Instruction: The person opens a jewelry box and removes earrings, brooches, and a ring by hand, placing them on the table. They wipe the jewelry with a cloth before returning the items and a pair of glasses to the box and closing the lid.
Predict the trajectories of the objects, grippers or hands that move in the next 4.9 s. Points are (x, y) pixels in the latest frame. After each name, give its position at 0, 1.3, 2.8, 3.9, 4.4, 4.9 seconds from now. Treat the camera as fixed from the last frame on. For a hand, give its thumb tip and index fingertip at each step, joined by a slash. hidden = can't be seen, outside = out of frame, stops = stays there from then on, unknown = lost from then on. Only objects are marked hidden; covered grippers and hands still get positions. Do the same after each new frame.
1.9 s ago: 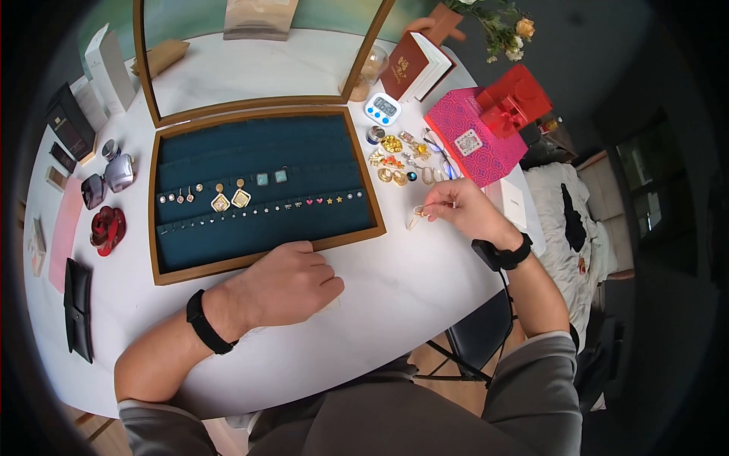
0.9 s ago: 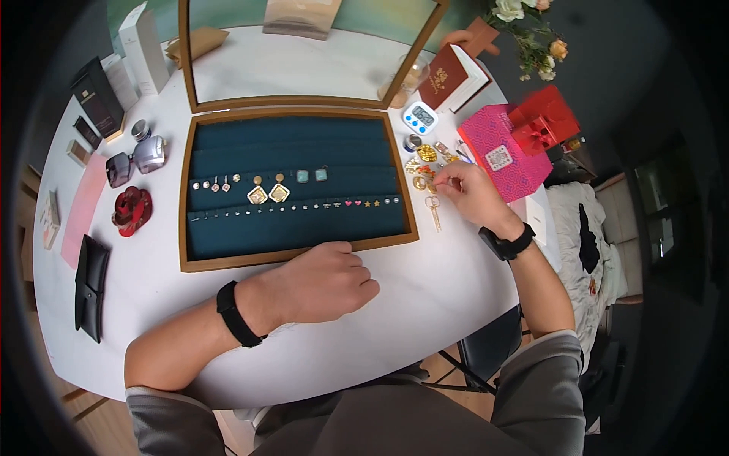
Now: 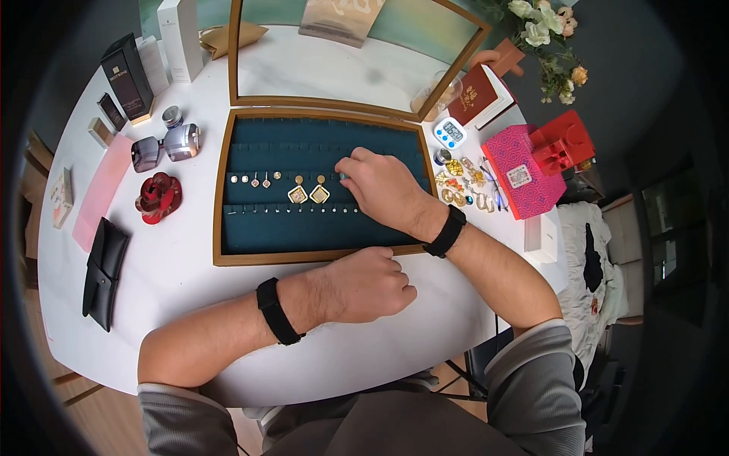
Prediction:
teal square earrings: (344, 177) (344, 178) (479, 219) hidden hidden hidden
right hand: (348, 183)/(342, 171) (352, 183)/(346, 173) (482, 222)/(476, 211) (472, 199)/(474, 193) (473, 209)/(476, 202) (470, 214)/(473, 209)

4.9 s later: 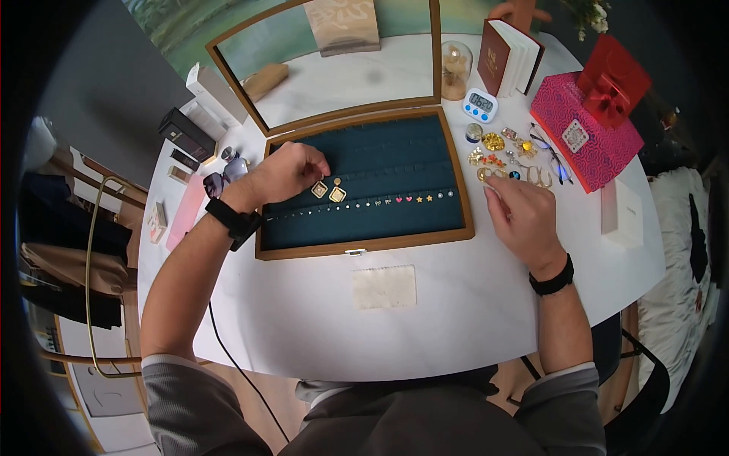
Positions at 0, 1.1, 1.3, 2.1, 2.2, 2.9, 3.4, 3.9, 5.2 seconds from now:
gold diamond-shaped drop earrings: (328, 190) (332, 191) (333, 190) (331, 190) (331, 191) (328, 185) (329, 186) (337, 163) (535, 219)
left hand: (318, 179)/(325, 176) (334, 180)/(339, 174) (335, 178)/(337, 175) (332, 177)/(338, 175) (333, 178)/(338, 175) (332, 173)/(338, 173) (329, 180)/(331, 177) (331, 162)/(335, 159) (527, 204)/(528, 202)
right hand: (491, 191)/(492, 185) (488, 192)/(490, 191) (488, 194)/(490, 192) (486, 194)/(488, 192) (486, 194)/(488, 192) (486, 195)/(487, 193) (486, 194)/(487, 192) (519, 171)/(522, 168) (563, 153)/(563, 158)

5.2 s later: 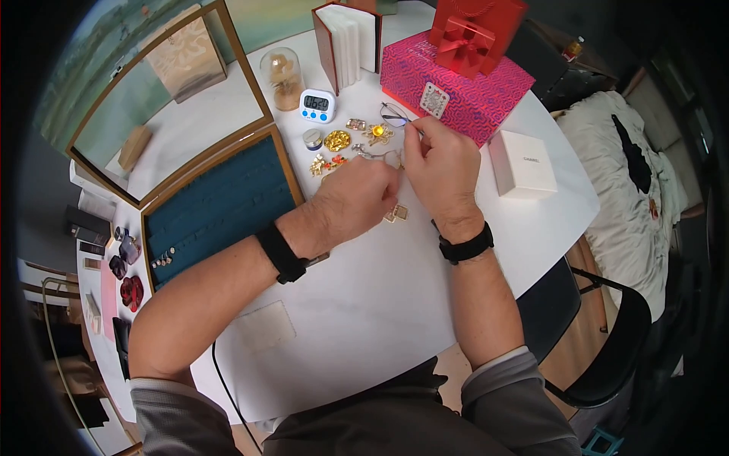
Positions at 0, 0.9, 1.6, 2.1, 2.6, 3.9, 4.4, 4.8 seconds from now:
gold diamond-shaped drop earrings: (396, 213) (380, 217) stops
small pink drop earrings: (166, 258) (165, 260) (164, 257) (163, 256) (156, 260) hidden (165, 236) (164, 239)
left hand: (385, 199)/(386, 196) (165, 267)/(165, 249) (168, 265)/(172, 250) (163, 264)/(172, 249) (169, 257)/(173, 249) (169, 245)/(168, 242) (162, 231)/(163, 227) (162, 241)/(163, 235)
right hand: (409, 129)/(413, 134) (364, 160)/(368, 155) (365, 161)/(367, 157) (364, 163)/(367, 159) (363, 163)/(366, 159) stops

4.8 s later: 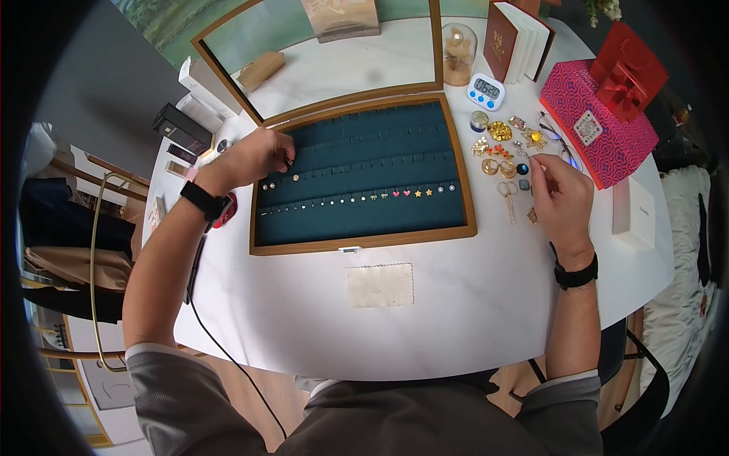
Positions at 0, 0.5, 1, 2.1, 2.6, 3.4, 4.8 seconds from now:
small pink drop earrings: (289, 164) hidden hidden hidden (471, 267) (468, 266) (456, 265)
left hand: (283, 166)/(287, 160) (275, 155)/(275, 151) (248, 133)/(246, 129) (446, 267)/(452, 263) (454, 269)/(456, 262) (434, 279)/(438, 275) (386, 316)/(373, 315)
right hand: (532, 163)/(535, 161) (532, 163)/(535, 161) (531, 163)/(534, 162) (531, 164)/(534, 163) (532, 163)/(534, 160) (525, 167)/(528, 167) (476, 276)/(471, 268)

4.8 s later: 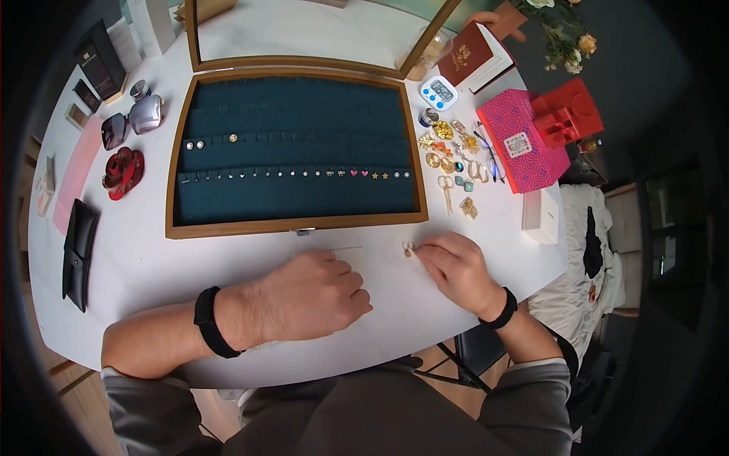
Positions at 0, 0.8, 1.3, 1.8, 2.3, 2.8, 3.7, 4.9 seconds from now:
round gold stud earring: (233, 138) (233, 138) (232, 138) hidden hidden hidden (422, 239) hidden
left hand: (353, 305)/(338, 306) (353, 312)/(337, 308) (347, 315)/(338, 311) (274, 242)/(272, 236) (198, 154)/(203, 130) (198, 146)/(201, 132) (184, 125)/(192, 115) (439, 248)/(442, 246)
right hand: (426, 260)/(423, 253) (423, 236)/(414, 227) (244, 133)/(242, 121) (253, 107)/(252, 107) (453, 172)/(447, 167) (445, 249)/(441, 243) (445, 239)/(441, 231) (477, 175)/(480, 180)

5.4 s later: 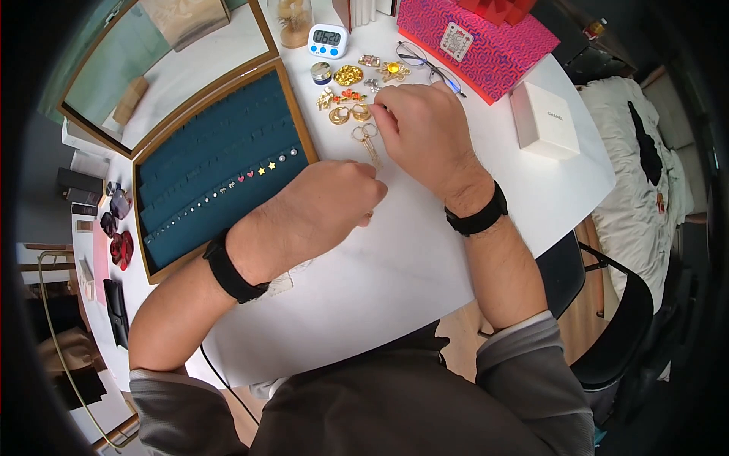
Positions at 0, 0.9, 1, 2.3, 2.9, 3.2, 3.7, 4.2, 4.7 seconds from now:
left hand: (359, 215)/(358, 208) (336, 209)/(357, 204) (341, 208)/(355, 204) (360, 209)/(354, 208) (345, 202)/(346, 204) (344, 200)/(345, 202) (344, 197)/(346, 198) (340, 201)/(341, 201) (335, 205)/(337, 203)

